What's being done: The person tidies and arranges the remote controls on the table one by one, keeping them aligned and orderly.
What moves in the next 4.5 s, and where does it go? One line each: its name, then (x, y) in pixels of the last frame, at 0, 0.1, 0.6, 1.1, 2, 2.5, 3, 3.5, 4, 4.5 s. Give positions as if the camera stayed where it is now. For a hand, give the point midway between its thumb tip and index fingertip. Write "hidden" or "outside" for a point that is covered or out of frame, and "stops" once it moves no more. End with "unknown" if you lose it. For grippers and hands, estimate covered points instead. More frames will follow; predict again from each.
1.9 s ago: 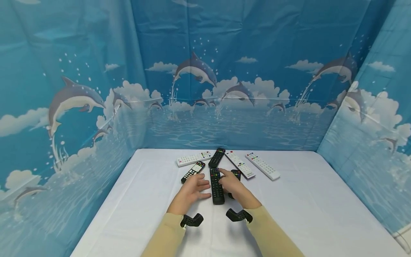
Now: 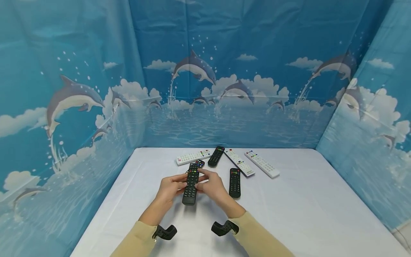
long black remote: (191, 187) (187, 183) (169, 183) (157, 188) (152, 190) (153, 190) (153, 189) (160, 178) stops
left hand: (194, 179) (190, 179) (170, 179) (157, 185) (151, 186) (151, 186) (152, 185) (153, 177) (168, 163) (186, 163)
right hand: (203, 177) (199, 178) (180, 178) (168, 184) (164, 190) (164, 190) (164, 190) (169, 179) (185, 163) (203, 163)

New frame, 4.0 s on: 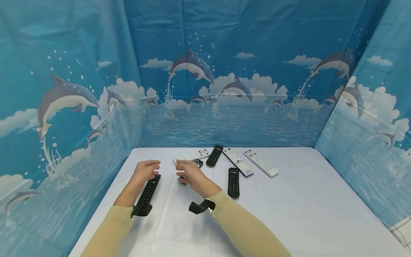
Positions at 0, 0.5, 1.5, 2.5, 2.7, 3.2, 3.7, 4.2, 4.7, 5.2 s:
black remote with white buttons: (198, 163) (198, 163) (193, 173) (189, 173) (189, 173) (183, 176) (172, 186) (166, 192) (165, 195) (165, 196)
left hand: (165, 164) (184, 163) (194, 172) (190, 174) (190, 174) (184, 177) (174, 187) (167, 193) stops
right hand: (182, 164) (201, 163) (201, 172) (197, 174) (197, 174) (191, 178) (181, 187) (175, 193) (175, 196) (175, 197)

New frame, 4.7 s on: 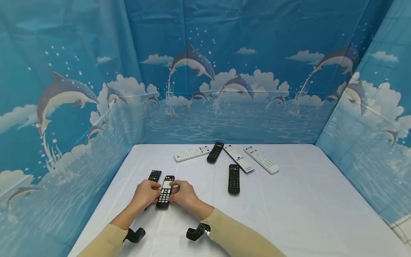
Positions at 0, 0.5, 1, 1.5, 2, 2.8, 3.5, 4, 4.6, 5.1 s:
left hand: (166, 189) (165, 190) (163, 191) (164, 186) (172, 156) (179, 149) (184, 155) (186, 158) (189, 158) (190, 158)
right hand: (175, 193) (175, 194) (175, 193) (176, 190) (188, 163) (199, 156) (200, 158) (197, 162) (198, 160) (199, 159)

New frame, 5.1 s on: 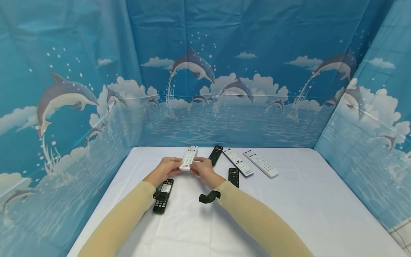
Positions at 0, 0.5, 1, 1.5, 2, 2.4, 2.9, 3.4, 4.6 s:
white remote with red logo: (189, 158) (187, 157) (187, 165) (187, 182) (184, 191) (182, 193) (180, 196) (181, 197) (180, 202)
left hand: (189, 161) (188, 165) (187, 173) (186, 191) (183, 201) (181, 203) (179, 196) (179, 195) (195, 148)
right hand: (198, 162) (197, 164) (197, 170) (197, 185) (195, 194) (193, 197) (192, 198) (192, 199) (216, 154)

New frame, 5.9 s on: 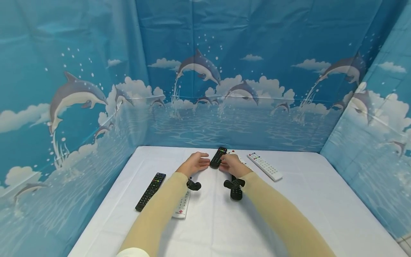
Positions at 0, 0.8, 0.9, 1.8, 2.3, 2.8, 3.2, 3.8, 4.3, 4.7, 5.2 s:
short rounded black remote: (218, 158) (215, 161) (215, 161) (211, 162) (207, 171) (203, 183) (202, 193) (201, 198) stops
left hand: (213, 155) (217, 161) (217, 162) (212, 165) (208, 175) (205, 185) (205, 194) (203, 195) (202, 195) (201, 197) (201, 184)
right hand: (231, 158) (226, 164) (225, 164) (221, 163) (218, 170) (216, 182) (215, 192) (215, 195) (215, 196) (215, 197) (217, 192)

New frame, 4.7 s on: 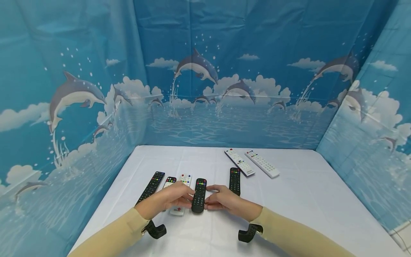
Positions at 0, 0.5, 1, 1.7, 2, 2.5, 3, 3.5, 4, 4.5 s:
short rounded black remote: (235, 181) (235, 181) (235, 181) (235, 181) (238, 186) (237, 184) (237, 182) (236, 180) (227, 182) (215, 189)
left hand: (200, 194) (200, 182) (216, 171) (230, 173) (233, 178) (237, 183) (237, 184) (235, 182) (226, 185) (217, 191)
right hand: (214, 194) (215, 189) (225, 175) (247, 174) (248, 178) (247, 183) (246, 182) (244, 178) (235, 180) (227, 187)

